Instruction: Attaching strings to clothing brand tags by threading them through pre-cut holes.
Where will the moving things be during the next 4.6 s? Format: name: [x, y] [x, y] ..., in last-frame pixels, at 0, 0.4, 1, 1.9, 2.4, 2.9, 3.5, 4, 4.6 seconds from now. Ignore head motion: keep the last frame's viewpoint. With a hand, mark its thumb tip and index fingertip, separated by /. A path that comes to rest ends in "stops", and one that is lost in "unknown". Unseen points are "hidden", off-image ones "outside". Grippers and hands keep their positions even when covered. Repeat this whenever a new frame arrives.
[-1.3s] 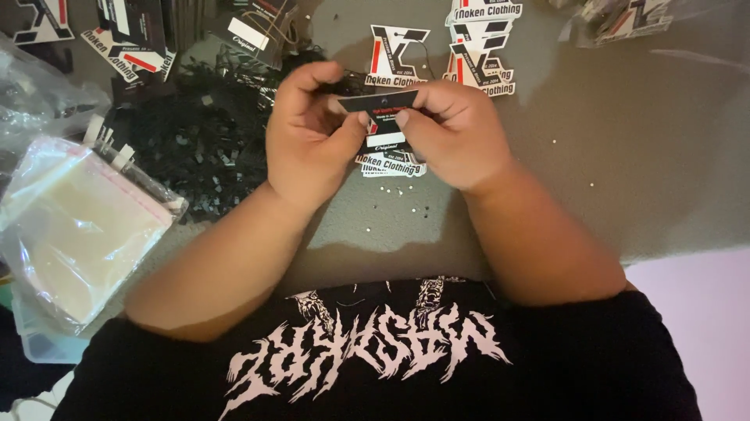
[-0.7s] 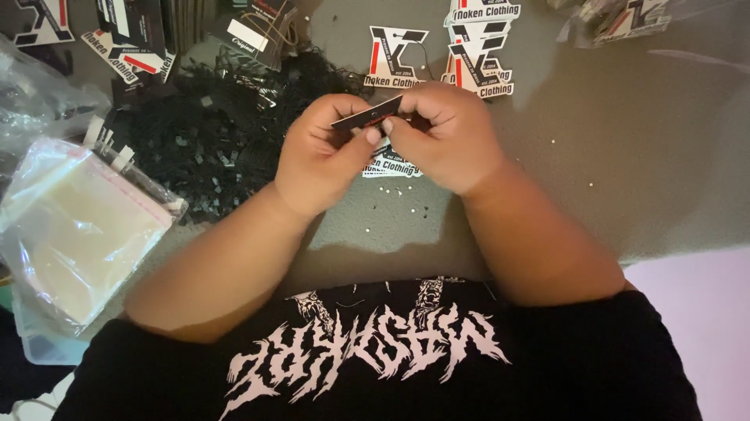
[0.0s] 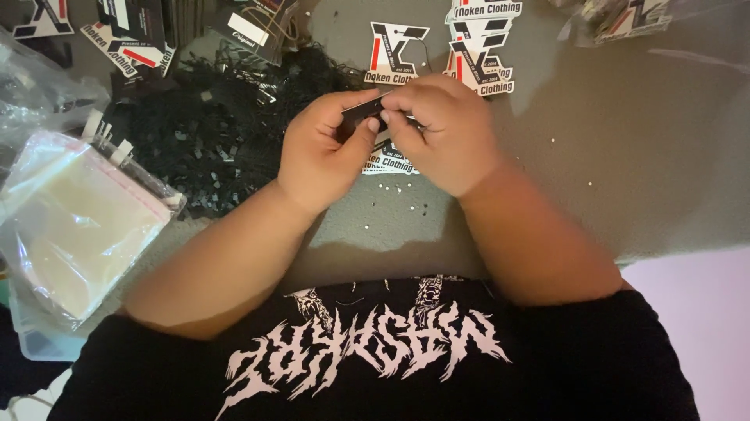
die-cut Noken Clothing tag with black back: [369, 117] [372, 121] [387, 139] [389, 122] [387, 123] [379, 124] [391, 140] [378, 131] [362, 122]
left hand: [372, 124]/[373, 96] [376, 130]/[379, 100] [391, 141]/[392, 108] [388, 131]/[384, 109] [387, 130]/[376, 121] [370, 120]/[358, 95] [385, 135]/[382, 105] [360, 122]/[358, 117] [352, 106]/[347, 104]
right hand: [392, 110]/[388, 105] [395, 117]/[394, 117] [403, 113]/[405, 124] [395, 111]/[391, 119] [389, 113]/[387, 116] [392, 107]/[388, 106] [383, 127]/[384, 109] [388, 114]/[388, 109] [474, 76]/[481, 87]

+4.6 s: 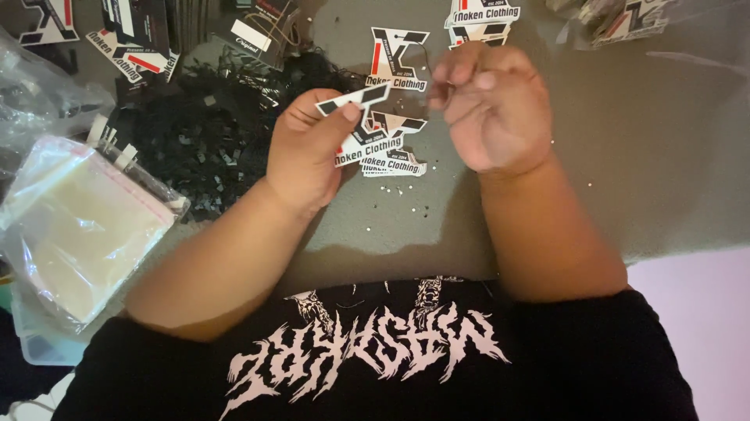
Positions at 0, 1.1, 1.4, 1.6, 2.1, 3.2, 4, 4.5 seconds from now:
die-cut Noken Clothing tag with black back: [363, 126] [376, 146] [397, 169] [397, 171] [395, 172] [395, 167] [400, 157] [408, 172]
thin black tag string: [438, 96] [410, 122] [394, 132] [388, 135] hidden [394, 137] [406, 124] [456, 128]
left hand: [353, 110]/[348, 108] [361, 133]/[371, 130] [389, 161]/[386, 150] [393, 163]/[388, 152] [392, 161]/[388, 155] [397, 163]/[381, 160] [392, 144]/[380, 156] [399, 157]/[382, 171]
right hand: [473, 81]/[480, 92] [417, 116]/[421, 114] [395, 130]/[397, 128] [387, 139]/[390, 135] [398, 151]/[389, 146] [387, 148]/[396, 154] [392, 132]/[393, 135] [520, 53]/[519, 61]

